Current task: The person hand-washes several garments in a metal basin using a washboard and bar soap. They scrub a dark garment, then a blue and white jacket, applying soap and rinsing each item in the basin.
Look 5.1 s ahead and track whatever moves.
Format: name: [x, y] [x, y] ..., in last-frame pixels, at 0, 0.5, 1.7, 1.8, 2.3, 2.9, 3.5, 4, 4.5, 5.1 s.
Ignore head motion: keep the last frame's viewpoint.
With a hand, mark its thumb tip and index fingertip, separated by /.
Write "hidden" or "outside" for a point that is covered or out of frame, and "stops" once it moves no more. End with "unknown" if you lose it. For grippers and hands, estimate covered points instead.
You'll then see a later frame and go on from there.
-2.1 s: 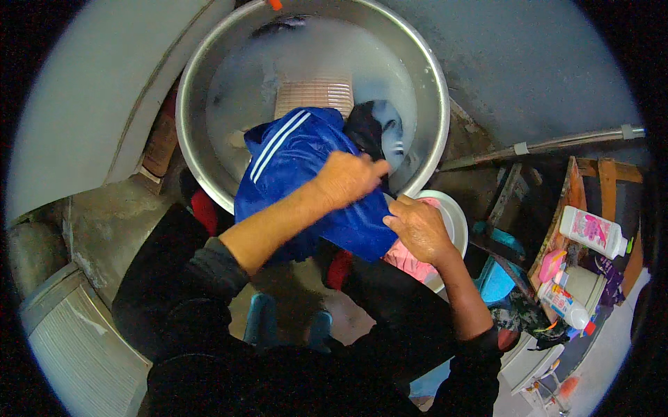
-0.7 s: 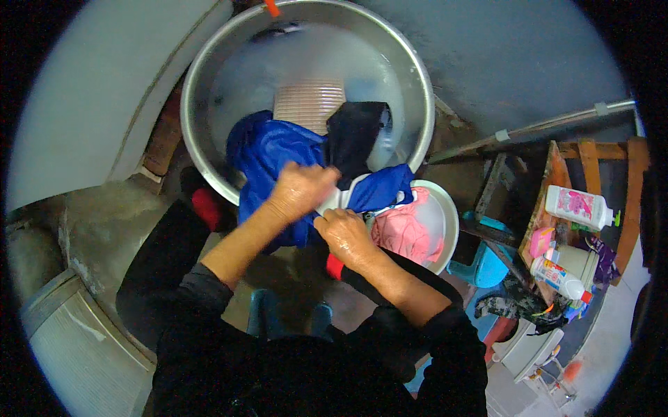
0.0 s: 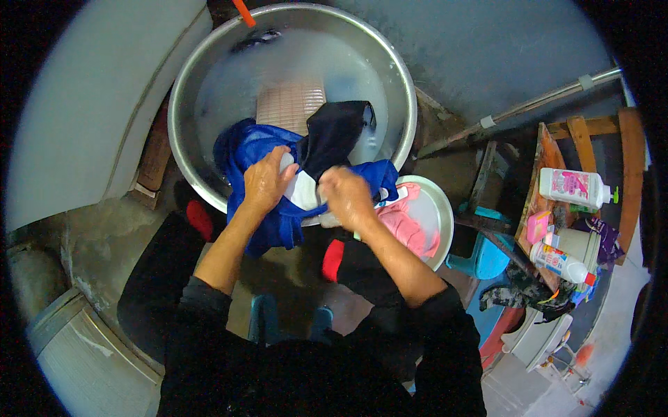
blue and navy jacket with white stripes: [305, 175] [298, 174] [289, 189] [286, 190] [292, 191] [302, 192] [293, 188] [297, 189] [287, 188] [300, 189]
white bar of soap: [286, 163] [275, 166] [250, 156] [233, 165] hidden hidden hidden [281, 174] [242, 163] hidden
left hand: [294, 166]/[286, 150] [284, 163]/[277, 153] [265, 174]/[260, 137] [248, 182]/[242, 145] [322, 187]/[320, 161] [308, 172]/[300, 164] [280, 159]/[271, 150] [289, 175]/[280, 159] [246, 151]/[242, 145] [320, 174]/[316, 160]
right hand: [321, 191]/[324, 182] [335, 121]/[339, 123] [325, 142]/[325, 138] [321, 159]/[322, 156] [303, 207]/[310, 206] [299, 205]/[311, 207] [325, 167]/[334, 170] [353, 132]/[360, 122] [314, 191]/[300, 184] [298, 215]/[295, 205]

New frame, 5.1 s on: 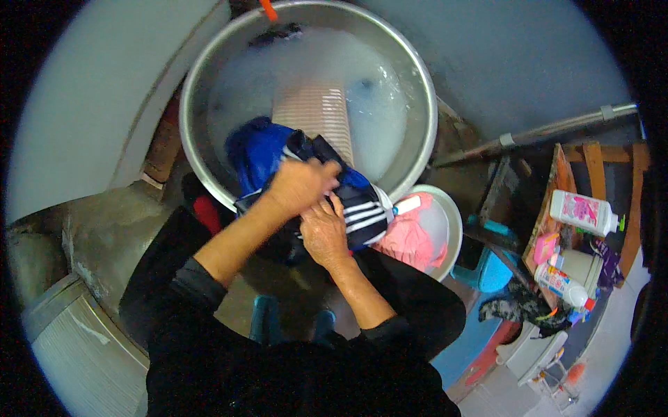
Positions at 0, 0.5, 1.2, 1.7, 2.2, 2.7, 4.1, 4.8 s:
blue and navy jacket with white stripes: [308, 190] [312, 187] [309, 188] [327, 211] [327, 211] [306, 195] [302, 208] [299, 192]
white bar of soap: hidden hidden hidden hidden [534, 232] [542, 236] [549, 251] [549, 251]
left hand: [330, 176]/[326, 161] [317, 154]/[319, 137] [302, 166]/[312, 156] [331, 160]/[350, 131] [406, 218]/[434, 198] [260, 183]/[260, 166] [249, 144]/[246, 123] [318, 47]/[301, 30]
right hand: [305, 218]/[302, 206] [299, 214]/[295, 206] [295, 218]/[292, 207] [362, 175]/[339, 160] [541, 227]/[538, 218] [546, 244]/[543, 232] [387, 144]/[383, 129] [359, 146]/[357, 140]

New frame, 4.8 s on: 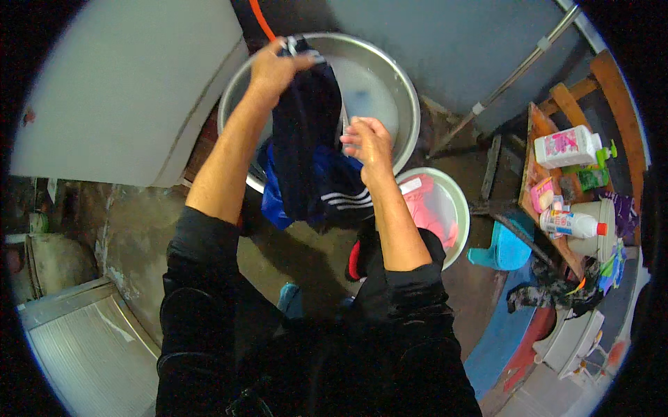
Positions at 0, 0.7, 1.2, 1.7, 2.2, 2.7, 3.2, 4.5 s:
blue and navy jacket with white stripes: [311, 156] [310, 144] [317, 167] [320, 167] [323, 160] [321, 175] [317, 165] [317, 162]
left hand: [312, 61]/[301, 53] [309, 63]/[299, 51] [320, 146]/[311, 125] [332, 134]/[325, 121] [333, 120]/[322, 115] [325, 148]/[326, 150] [321, 121]/[313, 122] [333, 156]/[326, 153]
right hand: [347, 118]/[348, 118] [346, 131]/[352, 122] [342, 155]/[360, 143] [337, 134]/[344, 138] [392, 128]/[386, 129] [330, 148]/[330, 142] [326, 129]/[331, 124] [319, 174]/[336, 152]

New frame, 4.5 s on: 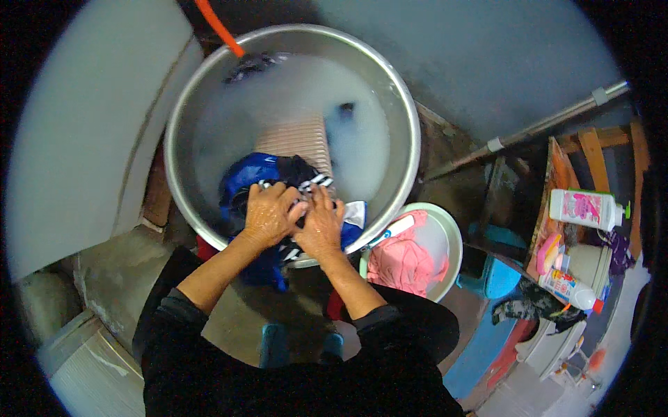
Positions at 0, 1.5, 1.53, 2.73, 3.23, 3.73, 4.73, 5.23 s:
blue and navy jacket with white stripes: [284, 206] [278, 229] [270, 236] [285, 217] [281, 223] [262, 224] [285, 217] [296, 215]
left hand: [304, 204]/[294, 200] [225, 215]/[219, 194] [229, 222]/[222, 201] [269, 214]/[260, 211] [231, 205]/[219, 190] [128, 226]/[118, 192] [266, 222]/[265, 218] [284, 246]/[281, 241]
right hand: [288, 223]/[307, 192] [305, 205]/[308, 194] [304, 209]/[294, 203] [272, 207]/[258, 209] [232, 254]/[225, 222] [299, 212]/[302, 199] [275, 210]/[262, 211] [281, 209]/[270, 220]

